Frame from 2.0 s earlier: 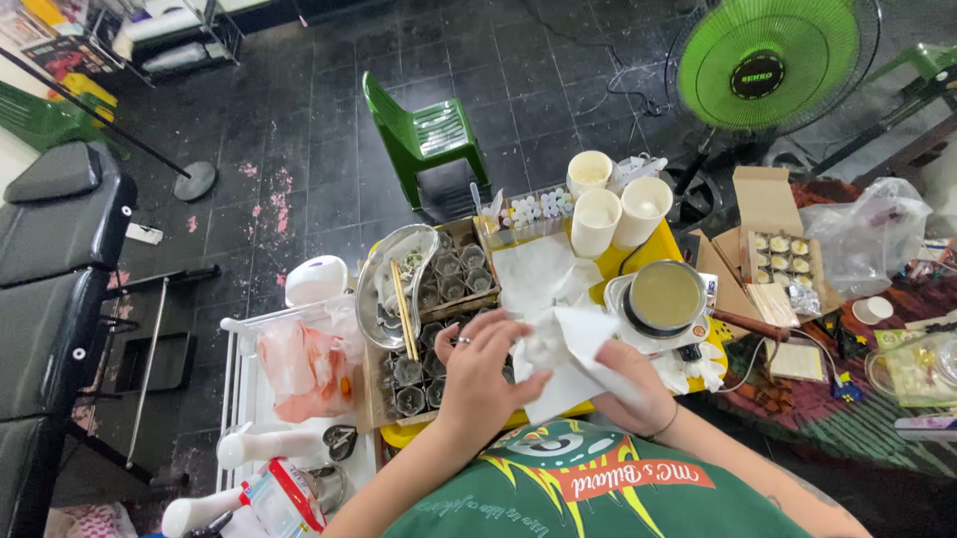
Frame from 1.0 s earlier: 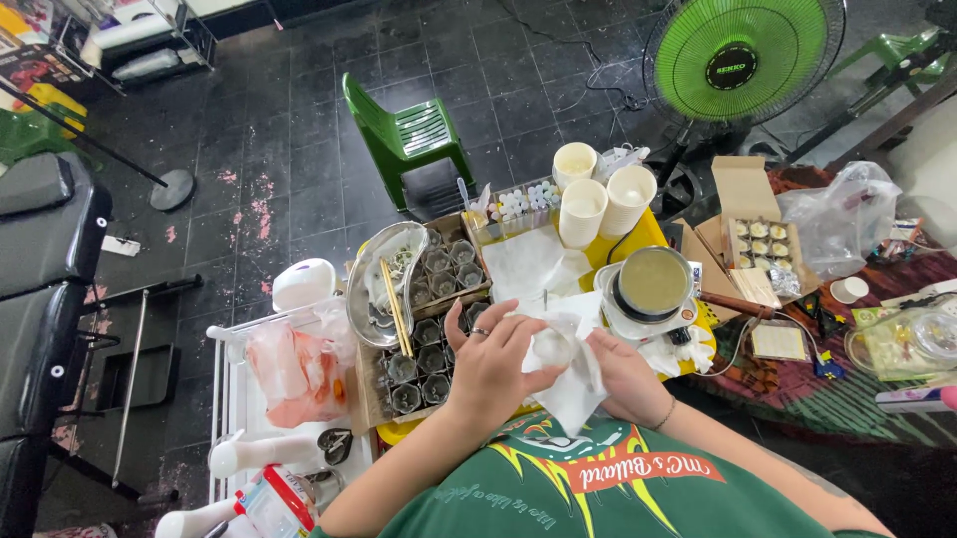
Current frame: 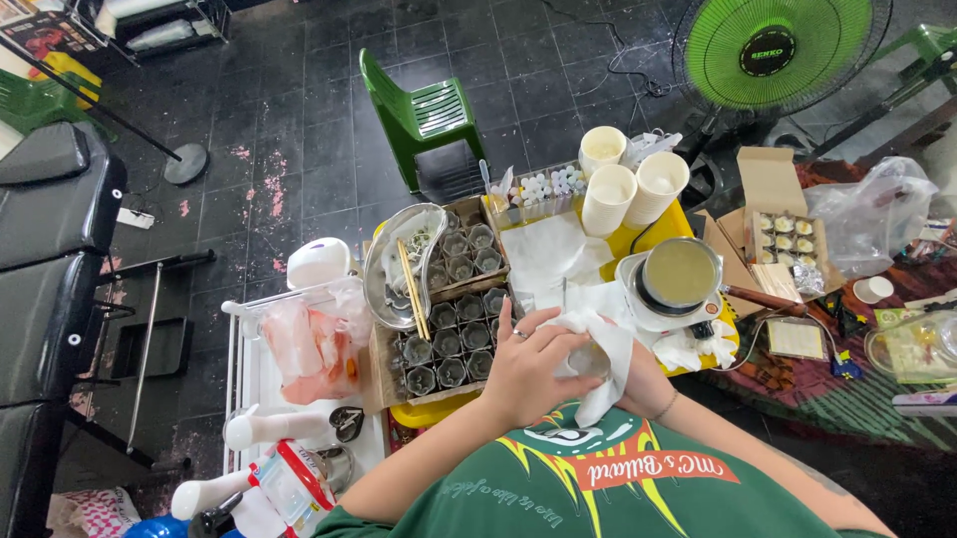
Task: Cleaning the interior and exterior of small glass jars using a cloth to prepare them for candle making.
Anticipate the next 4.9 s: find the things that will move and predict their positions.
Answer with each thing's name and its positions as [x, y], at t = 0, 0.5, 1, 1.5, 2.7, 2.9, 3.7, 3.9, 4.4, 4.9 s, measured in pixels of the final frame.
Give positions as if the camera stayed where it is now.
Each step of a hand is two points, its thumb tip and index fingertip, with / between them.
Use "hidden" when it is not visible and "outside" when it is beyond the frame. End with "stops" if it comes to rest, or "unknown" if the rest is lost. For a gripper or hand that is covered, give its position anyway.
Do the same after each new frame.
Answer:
white paper towel: [606, 363] [598, 373] [602, 383] [620, 373] [616, 398] [613, 400] [627, 385] stops
small glass jar: [585, 360] [574, 346] [586, 361] [595, 374] [589, 352] [596, 360] [470, 210] stops
left hand: [596, 384]/[584, 343] [591, 375]/[559, 337] [607, 393]/[581, 326] [616, 397]/[594, 337] [606, 378]/[582, 322] [610, 387]/[591, 333] [480, 224]/[460, 204] [484, 228]/[464, 210] [493, 244]/[463, 232] [490, 247]/[467, 239]
right hand: [607, 329]/[583, 318] [595, 350]/[589, 319] [624, 330]/[601, 324] [605, 354]/[587, 339] [622, 323]/[574, 339] [607, 325]/[583, 335] [643, 344]/[604, 344] [650, 337]/[610, 334] [634, 338]/[597, 336] [638, 344]/[604, 341]

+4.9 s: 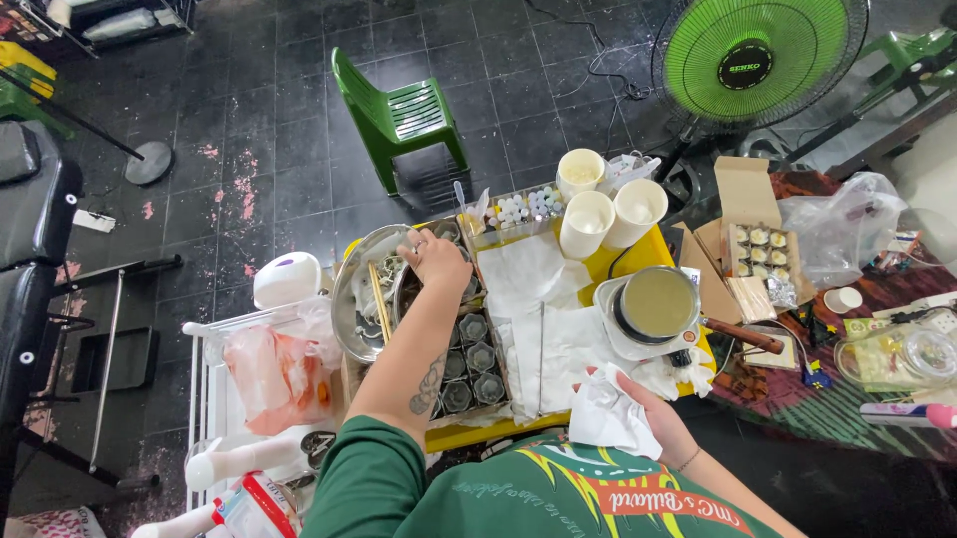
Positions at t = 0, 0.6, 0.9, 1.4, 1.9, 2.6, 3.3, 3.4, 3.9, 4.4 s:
white paper towel: [610, 414] [604, 389] [578, 369] [579, 369] [585, 377] [573, 390] [572, 386] [571, 384] [582, 393] [598, 401]
small glass jar: [453, 256] [467, 268] [522, 349] [555, 373] [558, 388] [561, 390] [545, 399] [544, 400] [468, 302] [460, 260]
left hand: [467, 269]/[443, 259] [485, 276]/[461, 267] [556, 364]/[533, 330] [576, 374]/[550, 338] [580, 396]/[561, 371] [578, 395]/[557, 358] [557, 402]/[537, 370] [563, 401]/[537, 372] [485, 310]/[459, 293] [470, 274]/[446, 269]
right hand: [620, 376]/[585, 371] [615, 351]/[578, 345] [592, 314]/[547, 303] [568, 314]/[557, 320] [586, 352]/[570, 346] [573, 333]/[555, 335] [577, 369]/[560, 355] [581, 368]/[568, 351] [612, 363]/[588, 350] [626, 377]/[605, 365]

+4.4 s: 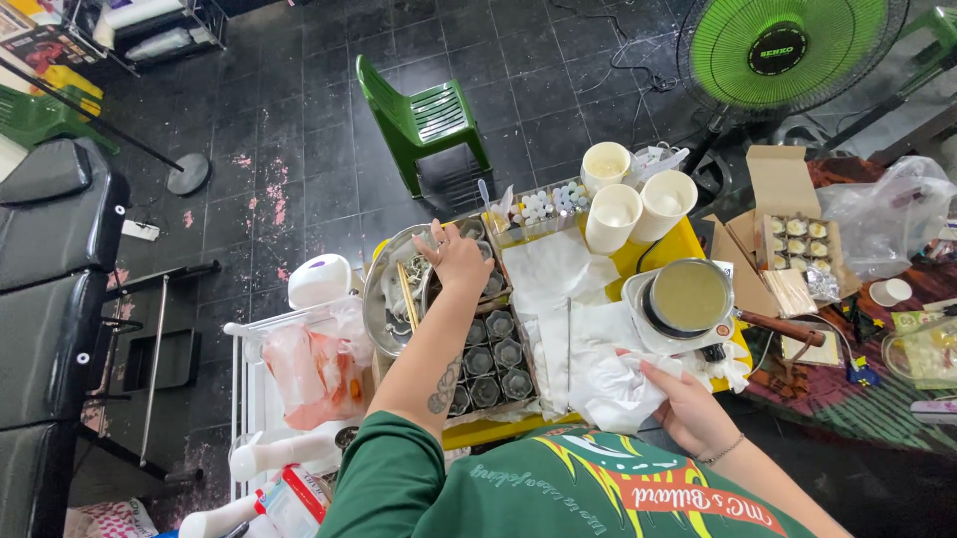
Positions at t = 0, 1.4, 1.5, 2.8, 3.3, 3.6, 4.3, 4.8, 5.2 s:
white paper towel: [619, 389] [614, 385] [607, 379] [605, 390] [624, 406] [603, 418] [600, 425] [606, 395] [601, 426]
small glass jar: [492, 281] [507, 306] [518, 325] [584, 398] [578, 391] [588, 396] [567, 385] [575, 398] [578, 397]
left hand: [490, 265]/[466, 261] [519, 317]/[495, 303] [534, 338]/[511, 319] [610, 415]/[579, 378] [604, 414]/[570, 378] [609, 420]/[587, 379] [589, 403]/[567, 370] [599, 419]/[578, 386] [603, 412]/[582, 373]
right hand: [647, 365]/[626, 354] [651, 354]/[612, 349] [653, 345]/[601, 341] [616, 364]/[605, 363] [647, 348]/[613, 326] [612, 364]/[593, 358] [629, 376]/[593, 338] [626, 364]/[601, 362] [619, 365]/[587, 342]

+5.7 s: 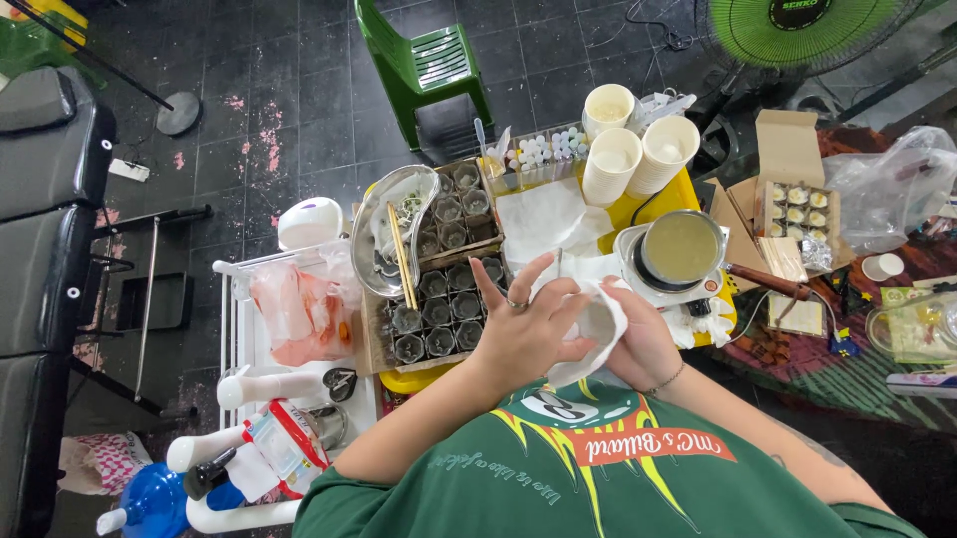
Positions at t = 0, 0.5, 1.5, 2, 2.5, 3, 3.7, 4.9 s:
white paper towel: [598, 332] [598, 327] [601, 321] [614, 331] [627, 341] [619, 336] [613, 347] [592, 337]
small glass jar: [588, 321] [581, 330] [566, 308] [476, 219] [481, 218] [484, 230] stops
small glass jar: [490, 271] [490, 271] [490, 271] [490, 271] [490, 271] [490, 271] [490, 268] [575, 325]
left hand: [592, 337]/[580, 298] [598, 350]/[593, 306] [572, 322]/[576, 310] [498, 239]/[476, 210] [493, 237]/[471, 222] [499, 282]/[470, 261] [500, 283]/[470, 273] [584, 342]/[564, 298]
right hand: [611, 285]/[602, 283] [608, 283]/[605, 274] [605, 295]/[617, 282] [644, 303]/[629, 287] [670, 310]/[644, 298] [676, 300]/[626, 287] [659, 311]/[612, 301] [641, 264]/[577, 247]

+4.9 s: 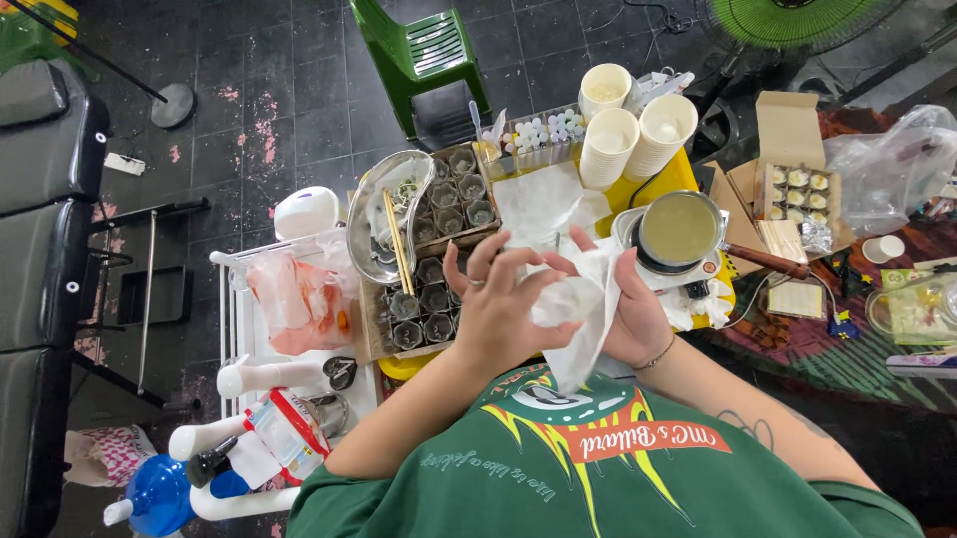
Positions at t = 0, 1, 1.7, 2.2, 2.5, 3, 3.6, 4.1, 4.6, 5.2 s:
white paper towel: [586, 321] [616, 344] [600, 344] [607, 353] [603, 353] [606, 350] [608, 350] [604, 352] [602, 329] [607, 327]
small glass jar: [564, 302] [612, 303] [598, 303] [584, 314] [582, 321] [581, 320] [591, 321] [586, 331] [571, 317] [561, 305]
left hand: [577, 325]/[557, 281] [598, 338]/[583, 277] [568, 327]/[546, 283] [601, 344]/[586, 292] [607, 347]/[588, 299] [588, 340]/[591, 297] [595, 345]/[586, 298] [593, 349]/[588, 305] [582, 347]/[570, 297] [543, 305]/[563, 296]
right hand: [635, 246]/[571, 231] [642, 270]/[590, 278] [629, 265]/[579, 274] [622, 293]/[573, 294] [611, 290]/[585, 291] [612, 286]/[569, 291] [623, 303]/[601, 290] [603, 295]/[579, 292] [617, 289]/[601, 284] [639, 278]/[578, 280]

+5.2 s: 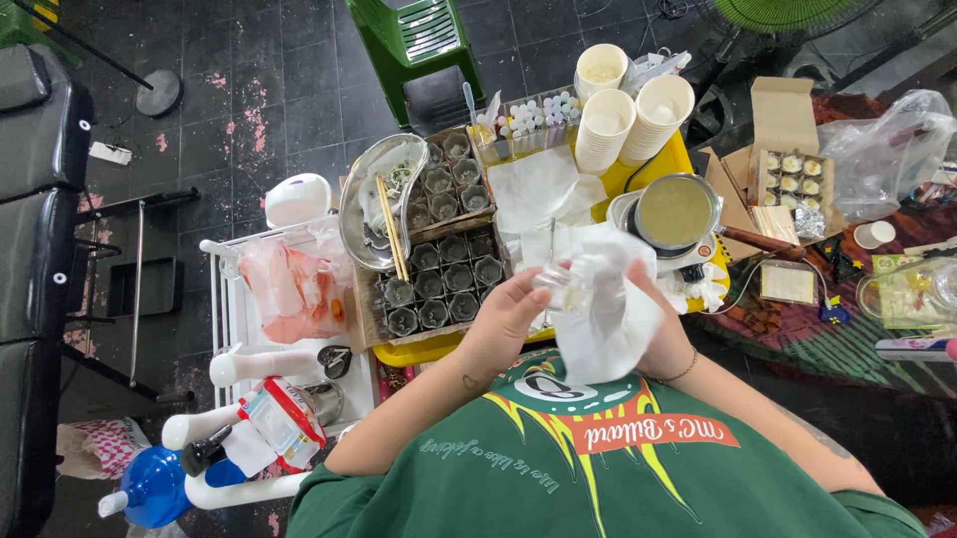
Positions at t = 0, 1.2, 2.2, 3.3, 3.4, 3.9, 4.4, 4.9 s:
white paper towel: [609, 311] [585, 327] [604, 290] [624, 324] [629, 331] [590, 337] [582, 315] [610, 333]
left hand: [544, 289]/[564, 281] [571, 311]/[559, 269] [551, 309]/[546, 267] [585, 329]/[569, 286] [581, 323]/[565, 283] [551, 300]/[557, 276] [565, 305]/[549, 273] [536, 280]/[568, 274]
right hand: [641, 261]/[579, 264] [605, 280]/[571, 275] [588, 316]/[594, 304] [595, 308]/[583, 276] [592, 326]/[587, 284] [606, 303]/[580, 284] [594, 300]/[588, 294] [600, 325]/[587, 302]

